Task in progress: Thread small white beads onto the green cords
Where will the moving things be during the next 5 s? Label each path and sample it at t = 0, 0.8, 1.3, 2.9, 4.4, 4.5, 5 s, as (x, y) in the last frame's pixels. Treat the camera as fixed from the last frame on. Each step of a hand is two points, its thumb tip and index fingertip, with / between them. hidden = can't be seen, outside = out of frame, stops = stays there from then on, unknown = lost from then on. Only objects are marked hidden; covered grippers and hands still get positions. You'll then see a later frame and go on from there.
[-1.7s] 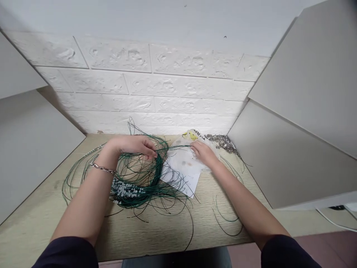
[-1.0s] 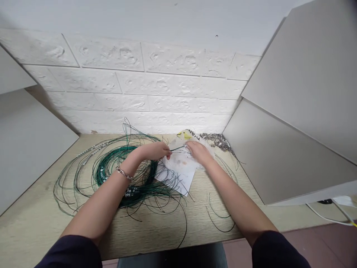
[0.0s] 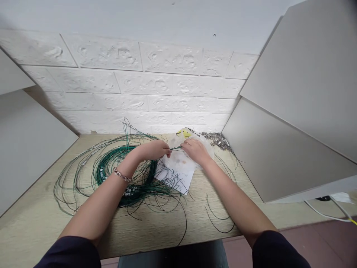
bunch of green cords with white beads: (166, 150) (166, 148) (165, 150) (130, 123) (124, 140) (125, 140) (115, 140)
left hand: (172, 151)/(168, 160) (166, 150)/(166, 157) (169, 152)/(165, 161) (134, 129)/(136, 135) (130, 151)/(128, 156) (129, 150)/(127, 155) (122, 149)/(116, 152)

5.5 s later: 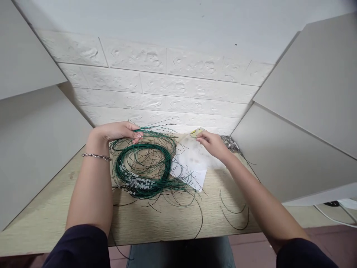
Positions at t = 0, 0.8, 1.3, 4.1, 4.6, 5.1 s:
bunch of green cords with white beads: (138, 130) (140, 123) (147, 126) hidden hidden hidden
left hand: (143, 139)/(136, 143) (149, 129)/(142, 133) (153, 131)/(146, 135) (153, 239)/(159, 220) (159, 198)/(159, 193) (160, 184)/(153, 166)
right hand: (197, 140)/(197, 142) (199, 149)/(197, 149) (219, 164)/(214, 162) unknown

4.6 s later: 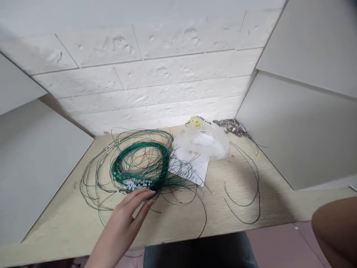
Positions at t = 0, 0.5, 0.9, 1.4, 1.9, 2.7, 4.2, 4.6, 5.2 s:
bunch of green cords with white beads: hidden hidden hidden hidden (125, 171) (134, 154) (118, 157) (120, 159) (116, 153)
left hand: (151, 202)/(155, 194) (159, 183)/(151, 165) (128, 180)/(130, 170) (123, 165)/(125, 168) (116, 162)/(117, 164) (120, 157)/(123, 154) (118, 165)/(118, 152) (121, 162)/(121, 158) (118, 157)/(123, 151)

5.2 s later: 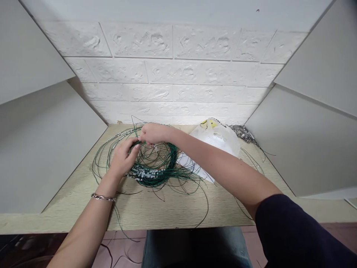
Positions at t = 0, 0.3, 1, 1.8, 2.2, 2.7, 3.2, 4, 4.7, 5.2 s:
bunch of green cords with white beads: (138, 141) (136, 139) (141, 139) (149, 126) (142, 133) (153, 148) (149, 148) (189, 136) (207, 126) (193, 112)
left hand: (140, 145)/(143, 140) (136, 143)/(140, 145) (135, 144)/(142, 143) (126, 140)/(132, 138) (128, 141)/(130, 135) (142, 151)/(148, 145) (142, 150)/(148, 149) (154, 143)/(154, 132) (206, 126)/(202, 133) (193, 110)/(191, 116)
right hand: (141, 141)/(146, 146) (135, 142)/(142, 144) (145, 141)/(154, 145) (195, 114)/(188, 118) (214, 169)/(215, 177) (162, 147)/(159, 143) (152, 150)/(160, 158) (206, 136)/(209, 144) (211, 129)/(208, 133) (219, 124)/(217, 130)

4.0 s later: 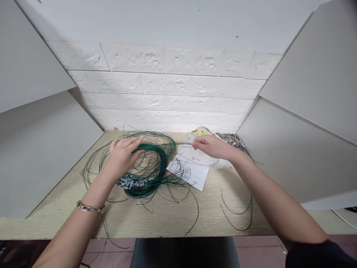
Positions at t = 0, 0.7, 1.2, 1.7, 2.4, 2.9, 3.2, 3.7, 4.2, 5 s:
bunch of green cords with white beads: (177, 144) (196, 134) (182, 122) (176, 117) (164, 114) (126, 100) (103, 92) (195, 138) (199, 142) (195, 144)
single green cord: hidden hidden (203, 131) (208, 128) (238, 157) (192, 103) (154, 59) hidden hidden hidden
left hand: (145, 149)/(145, 139) (194, 135)/(191, 141) (180, 120)/(179, 125) (178, 117)/(176, 122) (166, 113)/(164, 120) (131, 101)/(130, 106) (107, 92)/(108, 101) (197, 137)/(195, 143) (200, 142)/(198, 147) (195, 144)/(192, 147)
right hand: (193, 144)/(196, 152) (200, 138)/(197, 141) (206, 133)/(205, 139) (231, 132)/(228, 140) unknown

